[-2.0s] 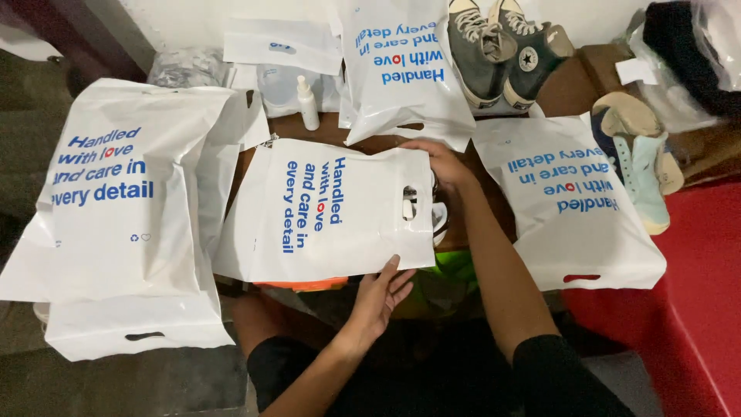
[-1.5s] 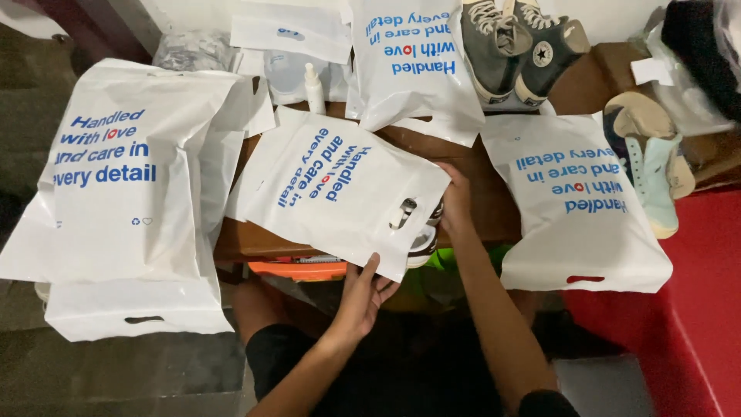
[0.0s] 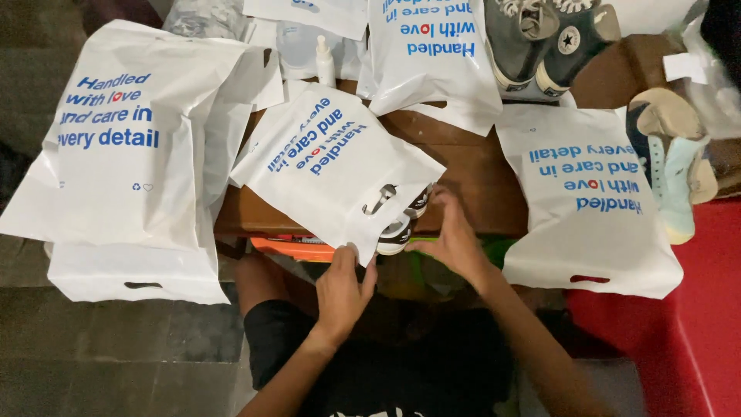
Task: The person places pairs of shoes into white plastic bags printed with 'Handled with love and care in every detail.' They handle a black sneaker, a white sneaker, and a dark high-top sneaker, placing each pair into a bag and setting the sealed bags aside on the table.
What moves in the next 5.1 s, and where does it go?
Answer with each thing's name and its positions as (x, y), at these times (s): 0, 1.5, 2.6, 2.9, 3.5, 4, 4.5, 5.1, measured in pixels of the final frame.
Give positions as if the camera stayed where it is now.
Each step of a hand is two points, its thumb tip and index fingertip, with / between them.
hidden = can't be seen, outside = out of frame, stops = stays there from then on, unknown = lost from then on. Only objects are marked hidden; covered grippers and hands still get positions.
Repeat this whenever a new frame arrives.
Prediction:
white printed plastic bag for white sneakers: (336, 166) (331, 160) (324, 75) (316, 85) (371, 160) (332, 161) stops
pair of white sneakers with black heel tabs: (403, 222) (390, 186) (314, 58) (319, 55) (446, 152) hidden hidden hidden
left hand: (371, 261)/(358, 263) (360, 230)/(378, 238) (295, 126)/(320, 119) (311, 113)/(345, 108) (444, 219)/(419, 262) (396, 241)/(395, 264) (381, 241)/(385, 261) (378, 224)/(379, 236)
right hand: (406, 250)/(432, 203) (415, 107)/(419, 107) outside outside (454, 72)/(454, 61) (428, 118)/(426, 126) (418, 186)/(416, 195) (390, 129)/(412, 114)

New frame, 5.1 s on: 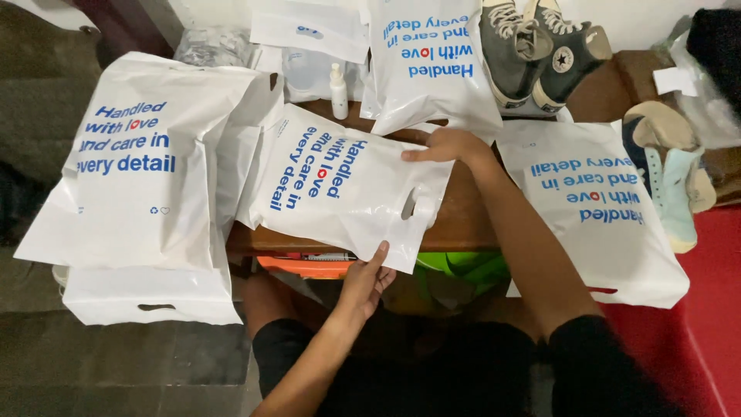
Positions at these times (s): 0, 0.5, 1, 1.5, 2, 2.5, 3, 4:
white printed plastic bag for white sneakers: (345, 183) (342, 179) (325, 107) (306, 95) (373, 187) (360, 192) stops
pair of white sneakers with black heel tabs: hidden (391, 159) (315, 107) hidden hidden hidden hidden hidden
left hand: (387, 242)/(388, 253) (381, 216)/(382, 227) (291, 161)/(298, 150) (294, 119)/(286, 92) (447, 258)/(442, 261) (420, 260)/(416, 259) (422, 265)/(423, 276) (428, 268)/(423, 278)
right hand: (396, 150)/(415, 134) (405, 117)/(402, 121) (361, 6)/(368, 9) unknown

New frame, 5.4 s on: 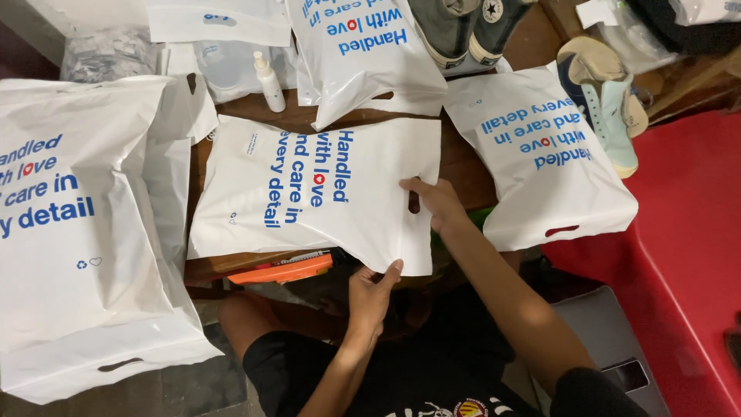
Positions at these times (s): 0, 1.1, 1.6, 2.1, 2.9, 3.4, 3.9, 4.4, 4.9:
white printed plastic bag for white sneakers: (318, 188) (326, 194) (321, 195) (318, 219) (331, 248) (497, 167) outside outside (549, 13)
left hand: (408, 255)/(403, 267) (398, 267)/(396, 277) (305, 239)/(281, 243) (312, 239)/(274, 249) (333, 296)/(287, 271) (401, 222)/(396, 169) (377, 172)/(368, 151) (381, 173)/(377, 153) (384, 177)/(381, 156)
right hand: (400, 181)/(411, 187) (426, 94)/(427, 93) (329, 141)/(345, 153) (338, 195)/(342, 204) (384, 270)/(372, 250) (599, 196)/(569, 179) outside outside outside

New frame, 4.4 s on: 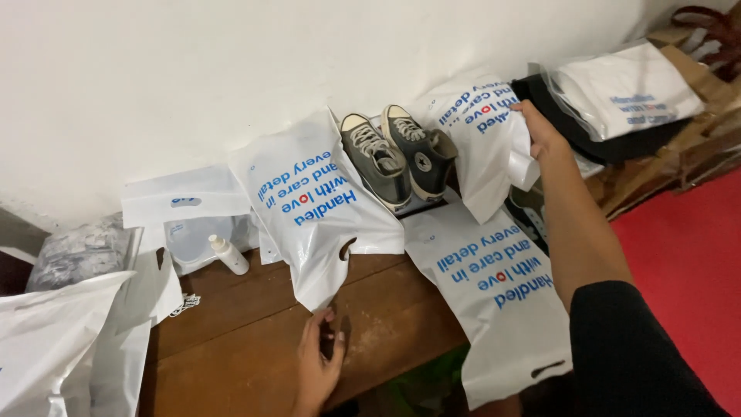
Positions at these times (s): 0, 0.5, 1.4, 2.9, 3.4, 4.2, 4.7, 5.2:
white printed plastic bag for white sneakers: (480, 130) (474, 152) (465, 170) stops
pair of dark high-top sneakers: (397, 154) (397, 154) (397, 154) (361, 271) outside outside outside outside
filled white printed plastic bag: (313, 199) (313, 199) (313, 199) (313, 199) (313, 199) (313, 199) (318, 227) (337, 211)
left hand: (338, 334)/(331, 312) (341, 336)/(337, 312) (341, 334)/(338, 312) (297, 332)/(291, 310) (133, 402)/(153, 377) (199, 389)/(198, 374) (294, 230)/(281, 248) (326, 222)/(300, 225)
right hand: (511, 106)/(497, 116) (492, 132)/(486, 137) (431, 139)/(443, 127) (412, 223)/(418, 237) (288, 390)/(315, 385) (350, 294)/(357, 283) (327, 221)/(358, 220) (354, 209)/(373, 192)

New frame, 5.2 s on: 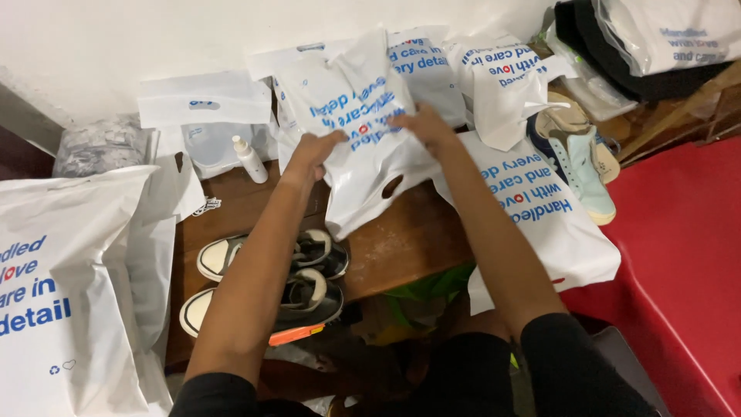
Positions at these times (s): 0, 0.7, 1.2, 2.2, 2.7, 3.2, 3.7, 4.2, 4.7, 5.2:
pair of dark high-top sneakers: (284, 284) (284, 284) (284, 284) (259, 303) (272, 293) (321, 269) (319, 256) (325, 245) (313, 239) (313, 239)
filled white printed plastic bag: (361, 127) (476, 124) (491, 136) (494, 130) stops
left hand: (351, 136)/(322, 141) (465, 113)/(446, 115) (454, 128)/(440, 138) (237, 362)/(215, 362) (228, 293)/(200, 285) (276, 231)/(287, 213) (269, 228)/(285, 212) (271, 214)/(282, 199) (237, 247)/(235, 234) (61, 209)/(76, 203)
right hand: (381, 123)/(399, 111) (503, 106)/(520, 103) (510, 111)/(518, 104) (350, 276)/(338, 235) (342, 306)/(342, 248) (345, 332)/(377, 287) (348, 317)/(375, 276) (349, 305)/(377, 258) (288, 253)/(286, 242) (207, 188)/(218, 179)

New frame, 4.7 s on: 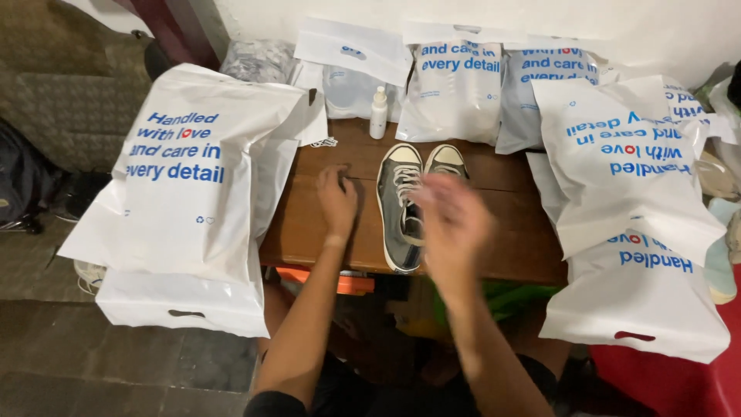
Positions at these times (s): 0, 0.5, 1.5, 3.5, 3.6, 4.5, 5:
empty white printed plastic bag: (310, 114) (310, 105) (302, 81) (333, 18) (348, 34) (248, 157) (248, 174)
left hand: (343, 179)/(345, 167) (259, 82)/(269, 82) (274, 91)/(283, 81) outside outside (149, 127)/(156, 137) (159, 120)/(177, 92)
right hand: (426, 186)/(430, 175) (330, 121)/(341, 116) (303, 107)/(311, 97) unknown

